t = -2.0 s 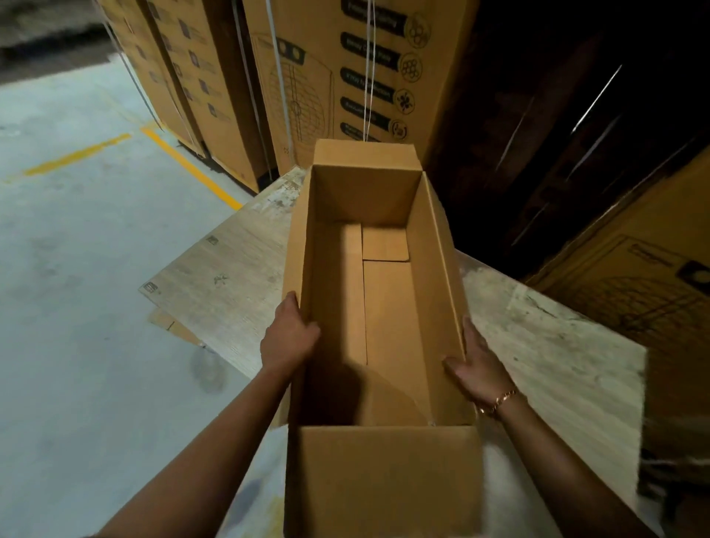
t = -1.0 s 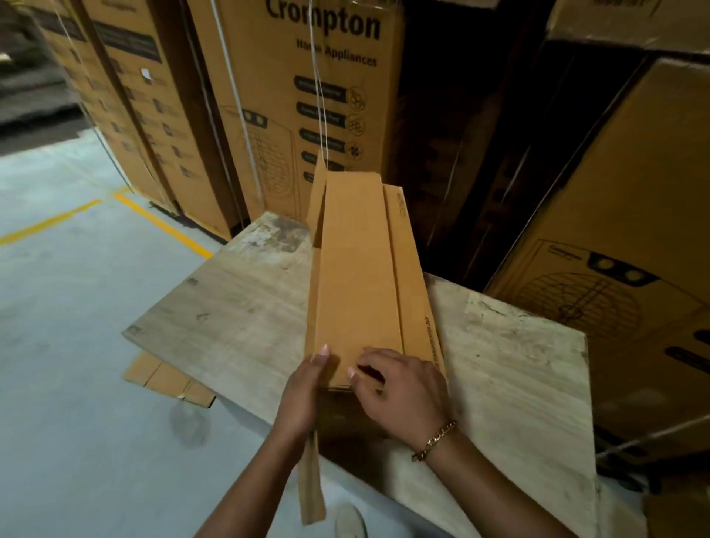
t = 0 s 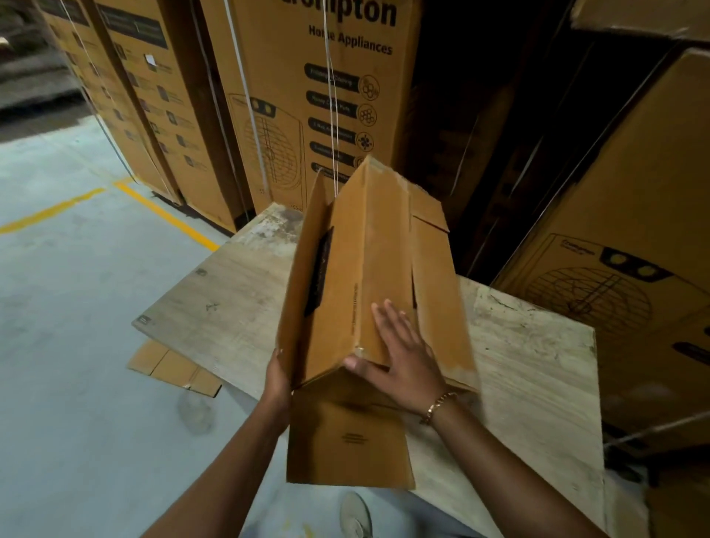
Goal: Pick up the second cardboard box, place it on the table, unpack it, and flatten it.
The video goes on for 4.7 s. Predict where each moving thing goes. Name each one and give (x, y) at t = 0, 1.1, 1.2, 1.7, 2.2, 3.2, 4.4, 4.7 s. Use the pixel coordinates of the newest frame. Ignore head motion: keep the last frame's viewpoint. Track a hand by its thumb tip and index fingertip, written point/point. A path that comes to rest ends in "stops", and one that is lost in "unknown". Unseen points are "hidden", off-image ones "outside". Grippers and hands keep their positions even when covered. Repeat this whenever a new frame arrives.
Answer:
Crompton cardboard box: (372, 305) (359, 316) (362, 315) (362, 327) (364, 339) (367, 327) (357, 320) (343, 301)
left hand: (286, 340)/(305, 344) (358, 382)/(361, 302) (359, 380)/(363, 300) (365, 402)/(359, 324) (353, 381)/(355, 361) (349, 375)/(301, 338) (290, 350)/(300, 366) (307, 305)/(320, 309)
right hand: (349, 362)/(375, 301) (388, 325)/(408, 299) (398, 322)/(411, 297) (429, 301)/(422, 298) (435, 299)/(430, 301) (452, 295)/(447, 280) (445, 378)/(432, 370) (416, 378)/(406, 377)

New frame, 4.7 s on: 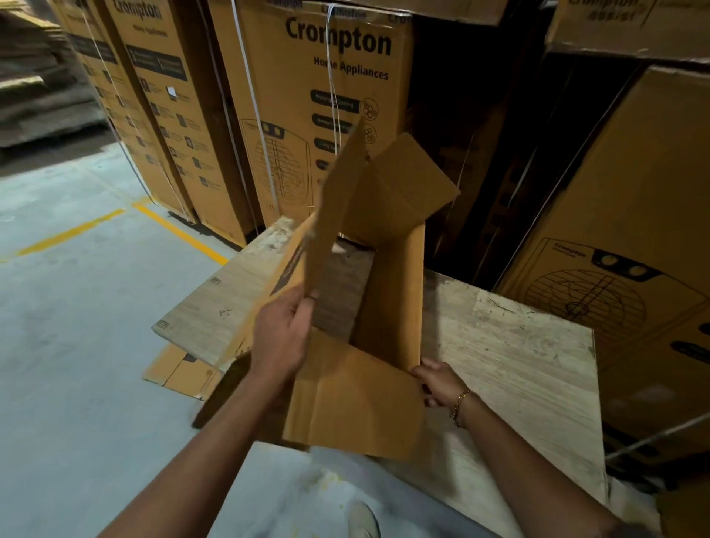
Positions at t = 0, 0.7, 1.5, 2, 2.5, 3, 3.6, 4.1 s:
Crompton cardboard box: (344, 294) (404, 305) (399, 287) (414, 278) (397, 362) (395, 362) (384, 359) (262, 326)
left hand: (311, 292)/(323, 298) (328, 380)/(333, 311) (327, 309)/(337, 301) (318, 327)/(347, 311) (288, 467)/(319, 437) (298, 420)/(281, 424) (287, 393)/(280, 419) (137, 417)/(142, 447)
right hand: (414, 369)/(405, 368) (527, 362)/(539, 331) (483, 353)/(460, 313) (517, 364)/(496, 331) (466, 527)/(435, 477) (482, 475)/(496, 490) (466, 440)/(468, 435) (351, 369)/(351, 364)

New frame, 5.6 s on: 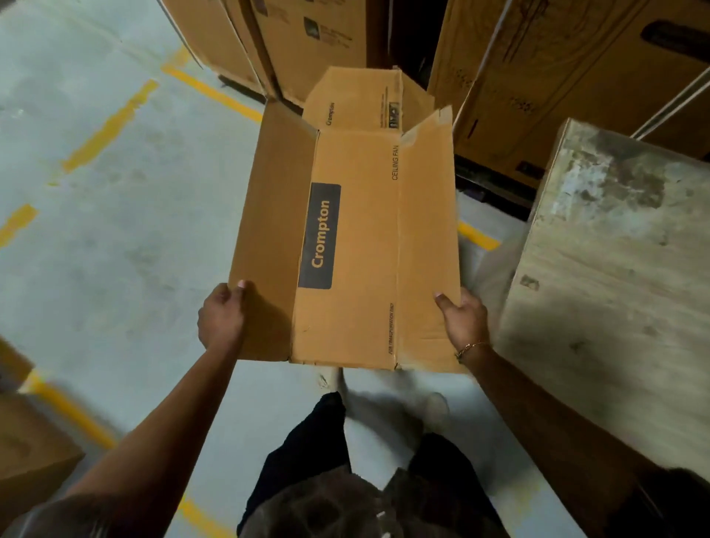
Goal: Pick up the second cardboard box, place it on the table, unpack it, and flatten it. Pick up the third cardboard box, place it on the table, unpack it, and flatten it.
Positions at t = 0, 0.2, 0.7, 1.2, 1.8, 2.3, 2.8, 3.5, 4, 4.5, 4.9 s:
Crompton cardboard box: (351, 227) (342, 227) (359, 248) (360, 263) (358, 275) stops
left hand: (237, 277)/(240, 297) (240, 258)/(240, 275) (287, 266)/(287, 275) (302, 285)/(303, 289) (318, 288)/(310, 278) (331, 251)/(326, 231) (512, 266)/(513, 222) outside outside outside outside
right hand: (438, 295)/(439, 290) (408, 289)/(418, 293) (400, 298)/(406, 297) (391, 305)/(394, 304) (382, 307)/(394, 303) (389, 277)/(407, 268) (583, 355)/(613, 346) outside outside outside outside

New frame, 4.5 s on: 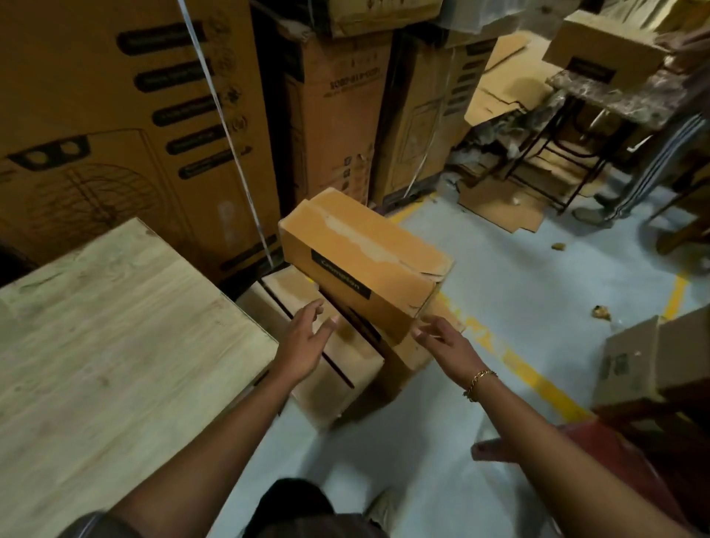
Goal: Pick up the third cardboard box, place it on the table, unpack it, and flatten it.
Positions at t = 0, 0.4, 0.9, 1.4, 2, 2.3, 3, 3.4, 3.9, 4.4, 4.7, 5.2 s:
Crompton cardboard box with torn tape strip: (364, 261) (364, 261) (367, 261) (363, 258) (270, 236) (151, 311) outside outside outside outside outside outside
left hand: (335, 314)/(324, 298) (368, 274)/(352, 272) (383, 275)/(364, 289) (412, 276)/(388, 294) (351, 272)/(316, 292) (210, 394)/(175, 419) outside outside outside outside outside outside
right hand: (415, 328)/(419, 319) (430, 260)/(429, 259) (429, 243)/(427, 237) (429, 249)/(422, 243) (372, 219)/(357, 211) (262, 285)/(250, 269) outside outside outside (8, 389)/(2, 350) outside outside

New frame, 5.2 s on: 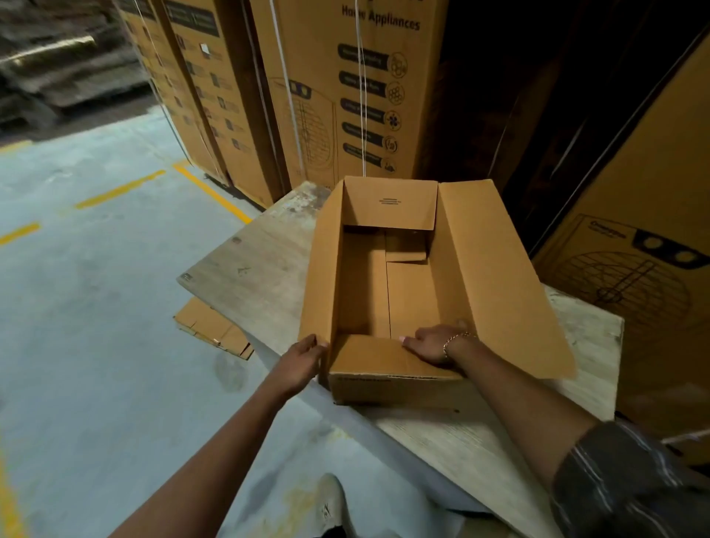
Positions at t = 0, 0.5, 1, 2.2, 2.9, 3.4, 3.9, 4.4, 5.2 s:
Crompton cardboard box with torn tape strip: (399, 288) (403, 307) (388, 297) (391, 268) (395, 271) (392, 296) (427, 292) (386, 245) (395, 223)
left hand: (324, 338)/(324, 343) (366, 386)/(335, 315) (364, 368)/(324, 306) (346, 257)/(333, 219) (348, 254)/(335, 216) (345, 315)/(322, 292) (365, 347)/(371, 335) (328, 280)/(356, 296) (346, 252)/(359, 267)
right hand: (401, 335)/(419, 343) (464, 385)/(464, 332) (430, 397)/(455, 315) (414, 169)/(421, 171) (423, 218)/(433, 183) (456, 360)/(469, 321) (486, 327)/(501, 292) (361, 289)/(365, 286) (411, 259)/(445, 233)

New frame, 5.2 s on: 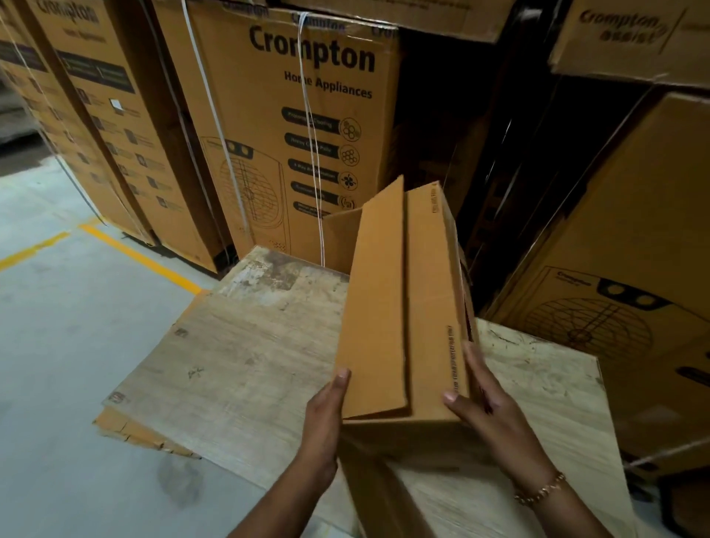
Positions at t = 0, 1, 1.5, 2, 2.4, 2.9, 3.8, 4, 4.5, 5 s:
Crompton cardboard box with torn tape strip: (402, 327) (384, 390) (390, 398) (398, 404) (393, 385) (362, 391) (396, 391) (383, 387) (363, 416) (369, 407)
left hand: (346, 367)/(359, 377) (375, 448)/(371, 373) (377, 426)/(379, 382) outside/(368, 513) (321, 405)/(316, 407) (311, 435)/(311, 392) (320, 464)/(331, 400) (324, 481)/(338, 419) (252, 467)/(272, 449) (242, 448)/(266, 429)
right hand: (441, 386)/(464, 338) (384, 437)/(419, 373) (436, 402)/(434, 363) (504, 387)/(489, 398) (515, 420)/(499, 392) (470, 448)/(486, 434) (438, 514)/(487, 421) (431, 527)/(448, 439) (457, 527)/(439, 463) (510, 534)/(479, 472)

